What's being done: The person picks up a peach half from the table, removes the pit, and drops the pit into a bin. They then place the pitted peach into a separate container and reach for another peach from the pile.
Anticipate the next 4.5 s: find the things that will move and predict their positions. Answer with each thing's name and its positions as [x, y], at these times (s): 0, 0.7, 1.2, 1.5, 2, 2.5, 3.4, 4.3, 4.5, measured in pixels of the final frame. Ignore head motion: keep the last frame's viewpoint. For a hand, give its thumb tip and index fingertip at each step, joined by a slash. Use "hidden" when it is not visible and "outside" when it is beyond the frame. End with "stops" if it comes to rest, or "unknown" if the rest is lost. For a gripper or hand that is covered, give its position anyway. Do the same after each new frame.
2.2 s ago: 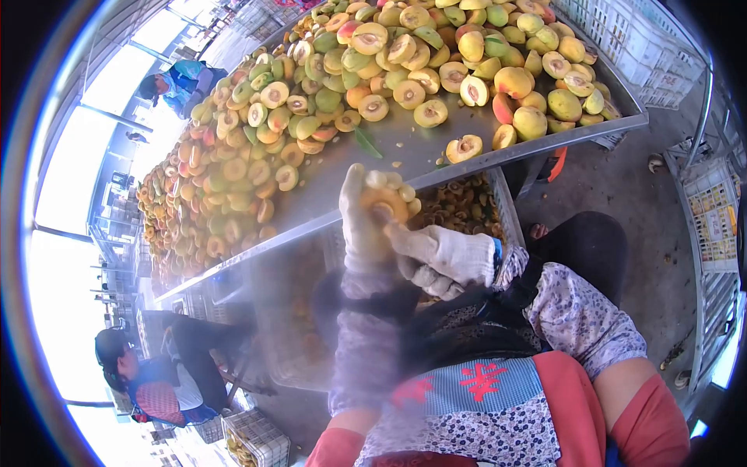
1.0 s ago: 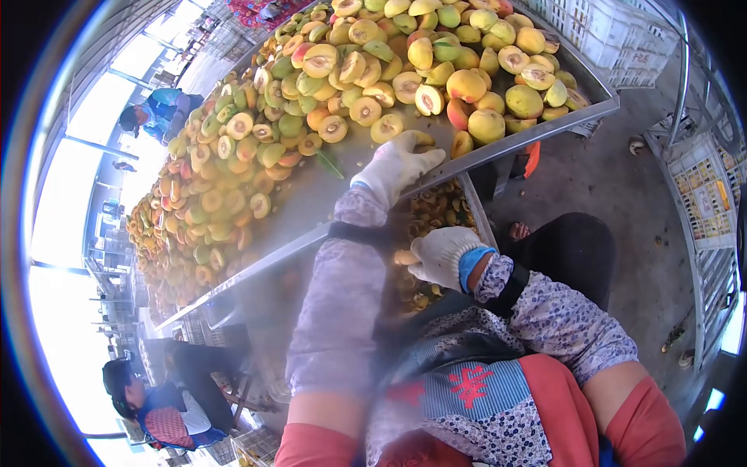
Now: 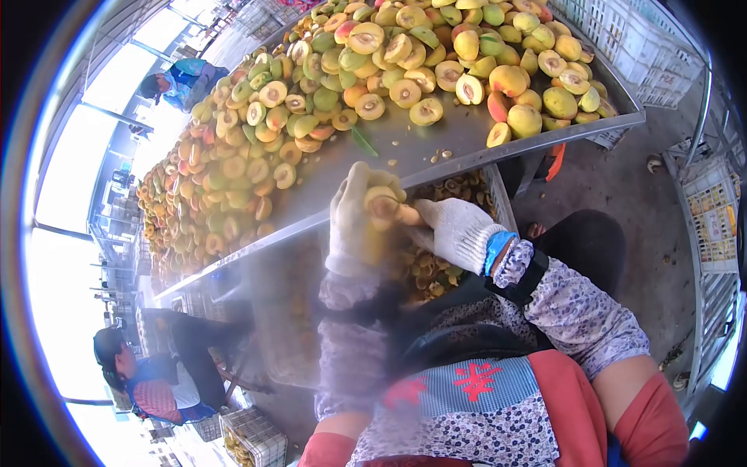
wooden-handled pitting knife: [405, 214] [401, 220] [395, 242] [408, 255] [429, 216] [437, 223] [408, 212] [392, 226] [383, 238]
yellow peach half: [382, 204] [386, 205] [389, 222] [336, 216] hidden hidden hidden hidden hidden
orange peach half: hidden hidden hidden hidden hidden [483, 95] [383, 197] [380, 206] [355, 204]
left hand: [375, 173]/[388, 184] [370, 176]/[390, 186] [390, 184]/[402, 214] [314, 192]/[325, 196] [457, 110]/[448, 90] [494, 102]/[482, 92] [366, 160]/[398, 178] [372, 171]/[393, 189] [327, 177]/[343, 180]
right hand: [411, 228]/[424, 224] [399, 233]/[409, 271] [399, 250]/[422, 285] [410, 273]/[425, 274] [435, 225]/[448, 223] [448, 232]/[453, 230] [409, 226]/[420, 222] [396, 237]/[413, 275] [393, 258]/[404, 268]

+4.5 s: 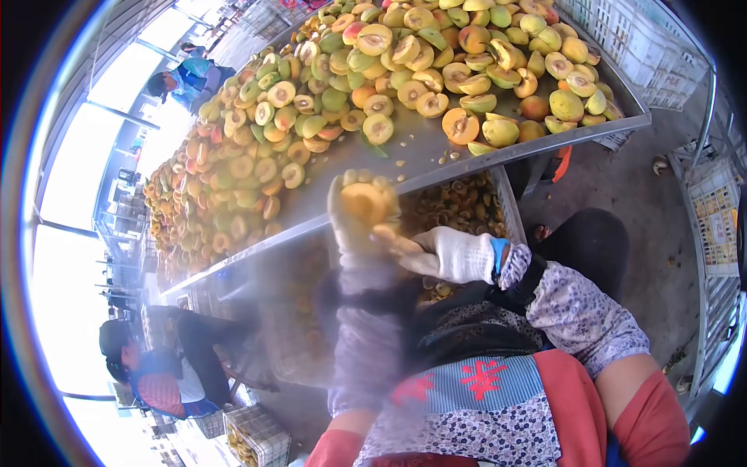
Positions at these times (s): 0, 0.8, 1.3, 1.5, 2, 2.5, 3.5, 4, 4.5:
wooden-handled pitting knife: [391, 238] [441, 231] [423, 188] [417, 197] [410, 220] [405, 227] [403, 257] [395, 254] [420, 233]
large orange peach half: [460, 125] [469, 124] [391, 170] [394, 185] [396, 192] [384, 207] [393, 240] [365, 232] hidden
left hand: [337, 177]/[352, 180] [475, 132]/[459, 110] [389, 156]/[389, 146] [382, 164]/[389, 159] [398, 169]/[391, 170] [360, 175]/[387, 184] [397, 193]/[412, 213] [338, 195]/[355, 195] [256, 233]/[256, 231]
right hand: [401, 259]/[412, 268] [451, 239]/[458, 238] [421, 202]/[435, 201] [418, 210]/[434, 207] [402, 238]/[402, 236] [396, 249]/[406, 259] [399, 262]/[421, 291] [394, 273]/[395, 262] [431, 242]/[441, 241]

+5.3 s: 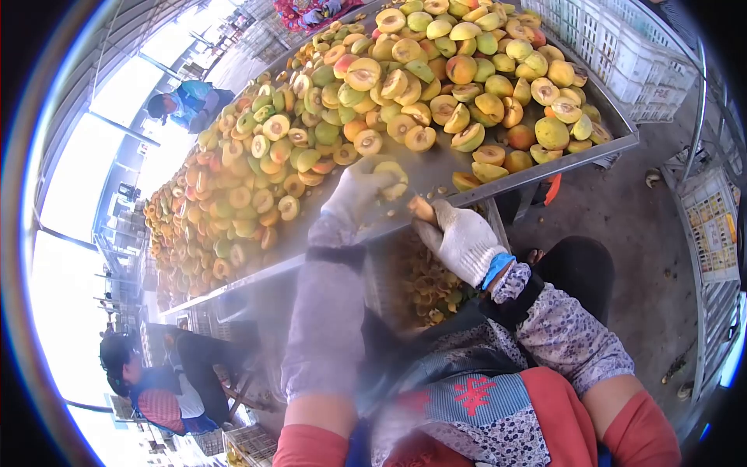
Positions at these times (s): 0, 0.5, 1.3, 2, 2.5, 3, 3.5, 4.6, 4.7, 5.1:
wooden-handled pitting knife: [421, 209] [398, 232] [390, 259] [407, 260] [417, 258] [404, 223] [397, 238] [401, 257] [401, 251] [406, 263]
yellow-green peach half: [391, 179] [366, 227] [376, 237] [301, 298] hidden hidden hidden hidden hidden hidden
yellow peach half: [420, 138] [420, 138] [420, 138] [420, 138] [432, 139] [380, 208] [376, 230] [388, 233] [385, 229] [391, 242]
left hand: [397, 178]/[393, 169] [335, 201]/[366, 195] [352, 205]/[380, 219] [303, 252]/[291, 248] [438, 144]/[424, 128] [374, 201]/[375, 186] [337, 208]/[373, 203] [356, 205]/[386, 215] [361, 202]/[390, 211] [376, 206]/[401, 220]
right hand: [419, 226]/[432, 221] [399, 247]/[412, 238] [384, 269]/[390, 286] [412, 272]/[426, 269] [423, 269]/[439, 260] [401, 241]/[411, 235] [397, 249]/[413, 242] [390, 270]/[397, 282] [392, 264]/[401, 286] [399, 277]/[413, 298]

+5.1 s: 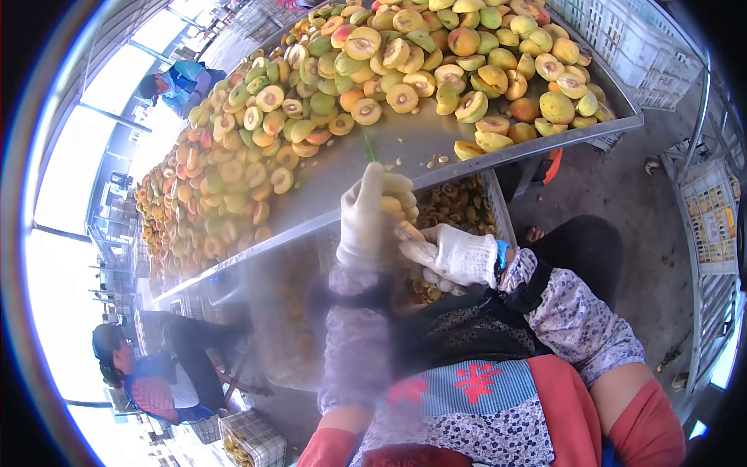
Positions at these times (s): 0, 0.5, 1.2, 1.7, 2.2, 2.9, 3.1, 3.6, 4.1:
wooden-handled pitting knife: [407, 232] [397, 230] [421, 238] [398, 233] [380, 196] [380, 223] [379, 230] [383, 240] [399, 239]
yellow peach half: [391, 209] [378, 211] [275, 268] hidden hidden hidden hidden hidden hidden
pale yellow-green peach half: [281, 180] [281, 180] [281, 180] [289, 177] [345, 187] [353, 206] [353, 210] [363, 217] [380, 215]
left hand: [376, 169]/[402, 186] [351, 174]/[392, 185] [258, 233]/[266, 230] [296, 175]/[278, 168] [328, 158]/[342, 159] [331, 182]/[359, 181] [328, 186]/[358, 187] [345, 186]/[373, 198] [373, 187]/[390, 201]
right hand: [400, 247]/[414, 270] [398, 243]/[405, 279] [422, 256]/[442, 247] [402, 246]/[420, 236] [380, 214]/[389, 205] [378, 237]/[389, 234] [373, 244]/[376, 244] [377, 256]/[383, 275] [386, 251]/[399, 264]

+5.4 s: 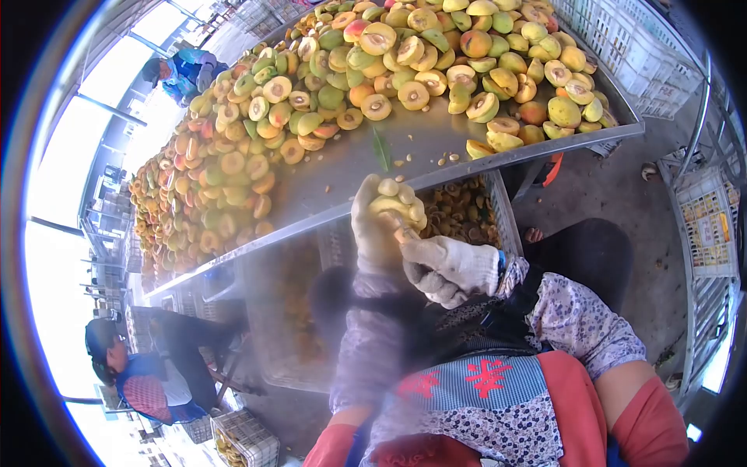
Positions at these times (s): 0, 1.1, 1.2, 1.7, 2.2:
wooden-handled pitting knife: [404, 235] [445, 235] [443, 230] [413, 201] [408, 217]
golden peach half: [480, 149] [477, 141] [441, 132] [394, 183] [392, 199]
left hand: [372, 183]/[396, 193] [476, 129]/[469, 127] [439, 120]/[439, 117] [395, 169]/[394, 166] [356, 170]/[390, 175]
right hand: [405, 249]/[419, 280] [452, 243]/[455, 241] [455, 238]/[458, 236] [415, 219]/[430, 219] [404, 231]/[411, 236]

